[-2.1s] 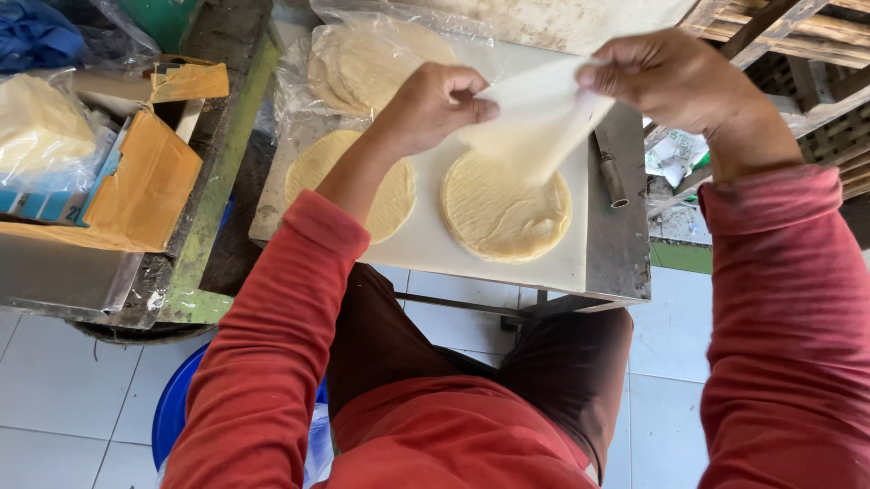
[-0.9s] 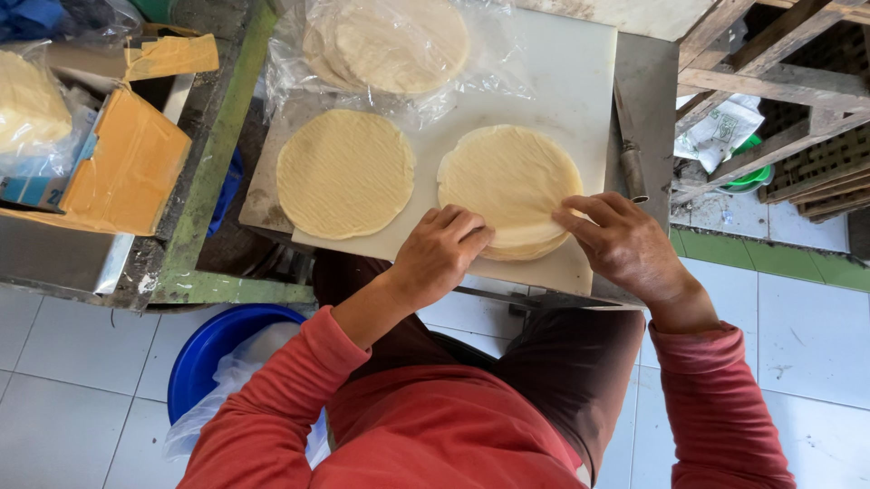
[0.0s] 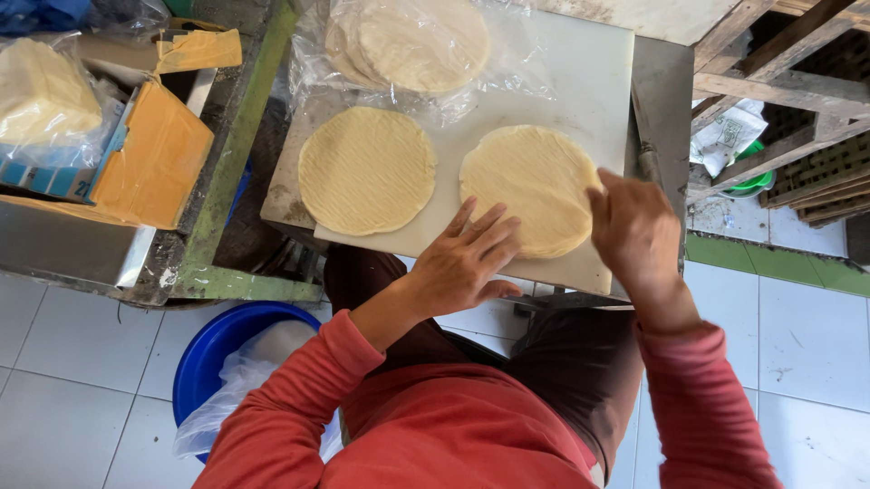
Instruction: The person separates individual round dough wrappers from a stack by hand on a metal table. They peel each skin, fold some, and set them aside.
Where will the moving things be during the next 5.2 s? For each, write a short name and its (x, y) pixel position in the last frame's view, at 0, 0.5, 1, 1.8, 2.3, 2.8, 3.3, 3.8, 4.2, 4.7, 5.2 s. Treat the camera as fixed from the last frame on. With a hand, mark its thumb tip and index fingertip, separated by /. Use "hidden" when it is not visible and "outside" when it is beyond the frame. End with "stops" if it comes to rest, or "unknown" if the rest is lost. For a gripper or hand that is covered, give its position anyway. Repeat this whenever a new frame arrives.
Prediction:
small stack of round dough wrappers: (367, 170) (367, 170) (367, 170) (370, 164) (386, 209) (391, 201) (400, 212) (407, 203) (410, 227) (410, 221) (407, 218)
left hand: (517, 293)/(516, 243) (520, 303)/(524, 240) (503, 306)/(507, 250) (305, 235)/(318, 222) (332, 234)/(354, 210) (291, 215)/(297, 184) (355, 243)/(350, 183) (373, 271)/(366, 199) (337, 272)/(373, 199) (372, 289)/(375, 215) (372, 288)/(366, 222)
right hand: (589, 192)/(599, 178) (585, 164)/(593, 166) (519, 193)/(535, 148) (361, 214)/(360, 206) (380, 217)/(384, 193) (406, 204)/(402, 175) (408, 225)/(389, 207) (391, 261)/(381, 243) (378, 260)/(378, 245) (376, 257)/(381, 248) (378, 259)/(375, 250)

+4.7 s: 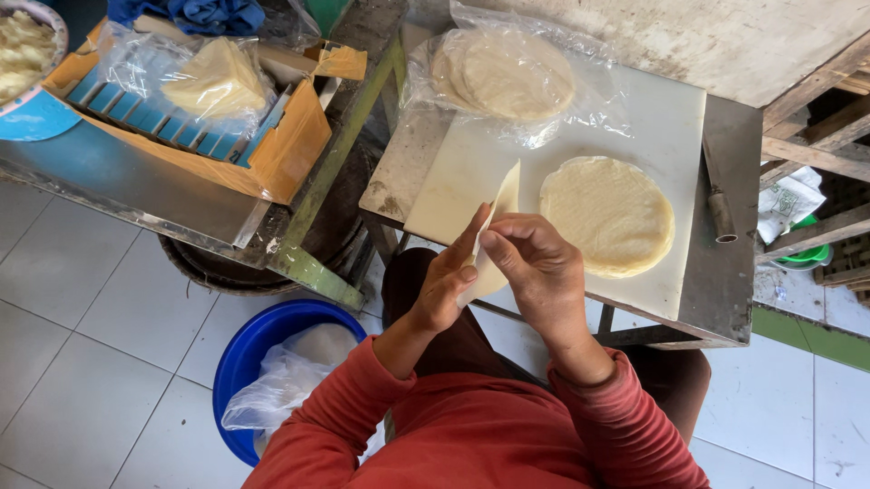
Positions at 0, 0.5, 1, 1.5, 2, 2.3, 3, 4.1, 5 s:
small stack of round dough wrappers: (495, 231) (491, 227) (493, 225) (483, 224) (457, 254) (462, 252) (488, 259) (521, 259) (548, 299)
left hand: (470, 276)/(482, 212) (469, 276)/(473, 217) (463, 285)/(470, 219) (449, 280)/(457, 219) (438, 257)/(443, 252) (441, 251)/(448, 248) (476, 244)/(480, 240) (479, 247)/(483, 244) (538, 243)/(533, 237)
right hand: (488, 242)/(491, 236) (489, 244)/(483, 238) (485, 243)/(475, 240) (467, 251)/(466, 247) (444, 253)/(450, 248) (441, 255)/(453, 252) (503, 246)/(507, 247) (561, 228)/(549, 220) (565, 255)/(560, 236)

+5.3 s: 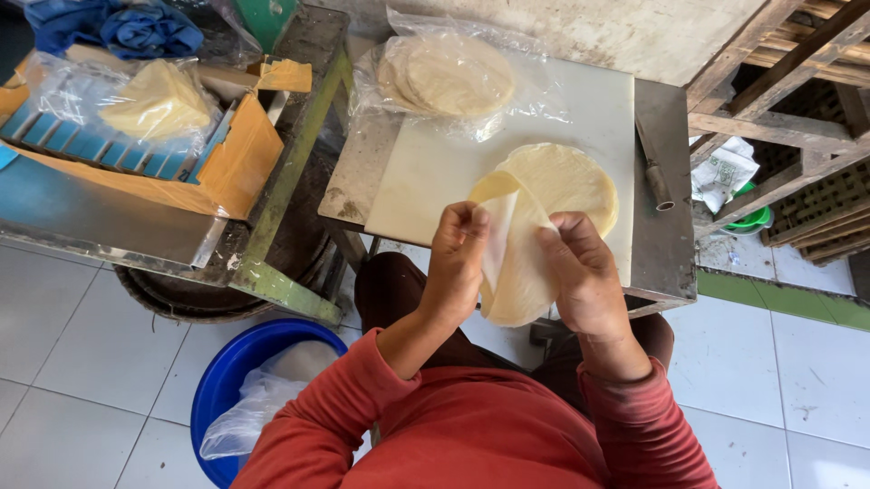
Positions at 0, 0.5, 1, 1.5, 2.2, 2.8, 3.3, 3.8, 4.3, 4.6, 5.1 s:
small stack of round dough wrappers: (521, 250) (530, 287) (533, 285) (477, 311) (455, 181) (447, 39) (456, 77) stops
thin round dough wrapper: (495, 242) (494, 269) (494, 294) (425, 288) (315, 260) (294, 276) (429, 232) (553, 183) (604, 99) (556, 176) (557, 185)
left hand: (480, 216)/(487, 212) (533, 232)/(542, 233) (492, 241)/(502, 242) (404, 262)/(413, 258) (248, 257)/(256, 243) (266, 270)/(266, 255) (451, 223)/(463, 208) (521, 186)/(523, 175) (547, 138)/(550, 133) (521, 217)/(531, 207) (534, 234)/(538, 224)
right hand: (551, 234)/(547, 228) (550, 242)/(549, 230) (565, 255)/(561, 253) (491, 263)/(489, 272) (479, 118)/(486, 136) outside/(487, 3) (486, 231)/(454, 158) (603, 165)/(592, 168) (646, 128)/(640, 120) (596, 213)/(594, 202) (600, 221)/(598, 209)

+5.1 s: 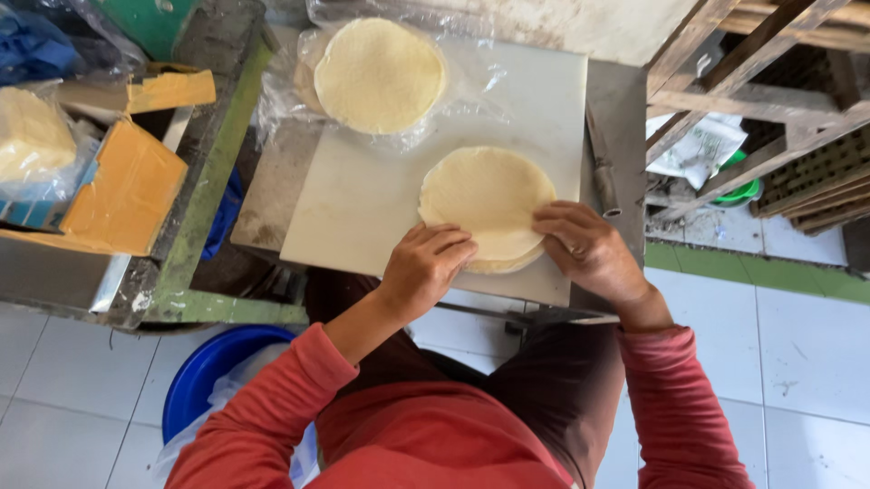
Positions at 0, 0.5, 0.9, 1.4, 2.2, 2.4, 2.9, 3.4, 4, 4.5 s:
small stack of round dough wrappers: (379, 75) (379, 75) (379, 75) (379, 75) (378, 71) (371, 65) (367, 218) (332, 309) (358, 344) (356, 321)
left hand: (469, 255)/(472, 244) (470, 264)/(475, 249) (474, 288)/(474, 253) (440, 238)/(426, 206) (443, 86)/(421, 53) (423, 56)/(414, 47) (358, 217)/(355, 179) (352, 334)/(327, 287) (335, 328)/(366, 311) (341, 344)/(352, 320)
right hand: (541, 237)/(537, 226) (542, 240)/(537, 221) (560, 230)/(551, 213) (542, 198)/(558, 187) (557, 200)/(563, 197) (560, 198)/(566, 196) (375, 224)/(366, 208) (349, 322)/(343, 319) (358, 340)/(361, 334) (362, 331)/(371, 324)

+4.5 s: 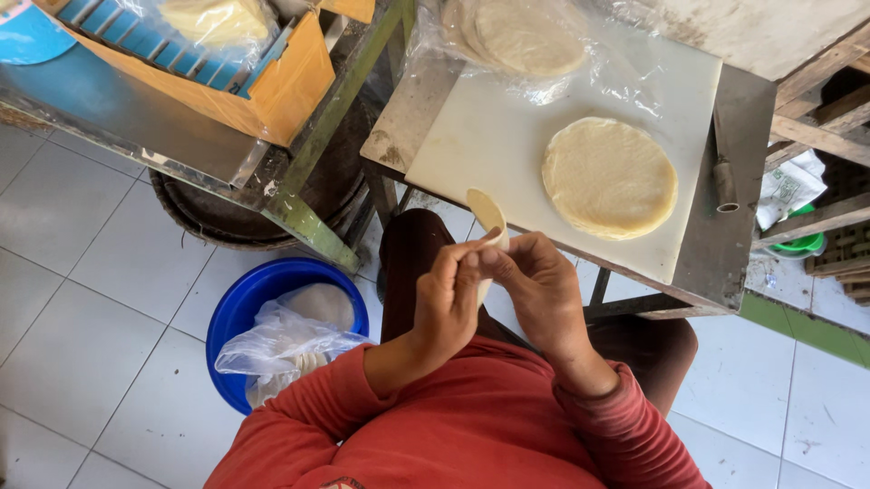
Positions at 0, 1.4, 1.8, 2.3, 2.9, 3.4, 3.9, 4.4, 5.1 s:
small stack of round dough wrappers: (488, 244) (487, 261) (472, 246) (477, 252) (458, 211) (446, 190) (541, 115) stops
thin round dough wrapper: hidden hidden (506, 252) (510, 253) (537, 222) (607, 254) (720, 168) (571, 209) (663, 84)
left hand: (474, 261)/(485, 243) (476, 250)/(485, 229) (431, 216)/(452, 238) (447, 228)/(462, 227) (400, 190)/(425, 175) (365, 128)/(391, 118) (558, 147)/(564, 146) (566, 164)/(624, 174) (601, 81)/(588, 85)
right hand: (493, 255)/(495, 253) (491, 256)/(488, 245) (527, 238)/(527, 234) (515, 222)/(510, 219) (589, 204)/(577, 207) (716, 246)/(698, 244) (712, 219)/(720, 195) (624, 250)/(670, 230) (755, 87)/(752, 89)

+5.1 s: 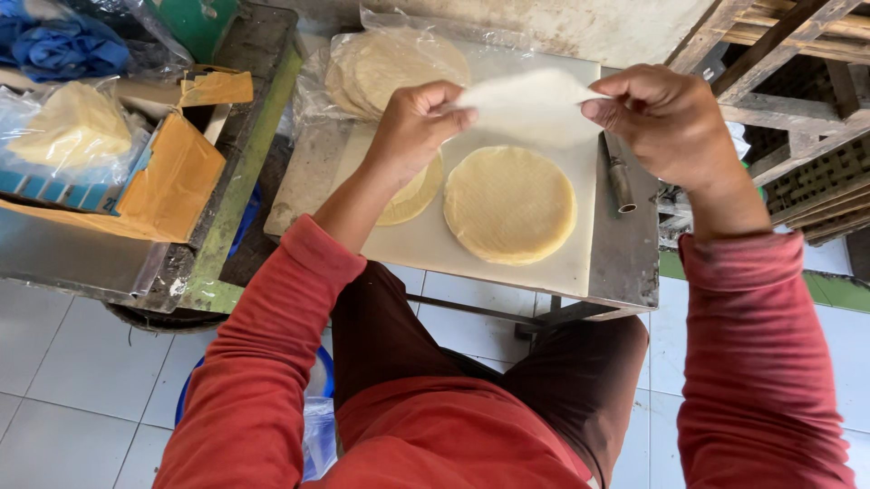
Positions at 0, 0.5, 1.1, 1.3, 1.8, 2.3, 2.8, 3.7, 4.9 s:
small stack of round dough wrappers: (413, 190) (413, 190) (413, 190) (413, 190) (413, 190) (390, 171) (376, 171) (296, 268) (316, 298)
thin round dough wrapper: (527, 106) (505, 198) stops
left hand: (473, 115)/(465, 119) (462, 224)/(473, 213) (471, 242)/(477, 230) (474, 256)/(475, 241) (442, 235)/(443, 210) (392, 197)/(389, 191) (409, 208)/(402, 208) (354, 282)/(338, 256) (367, 331)/(373, 256)
right hand: (589, 102)/(589, 103) (556, 223)/(550, 210) (564, 233)/(553, 220) (566, 236)/(558, 222) (544, 243)/(553, 211) (450, 247)/(453, 232) (429, 275)/(430, 269) (385, 260)/(381, 247) (392, 284)/(392, 280)

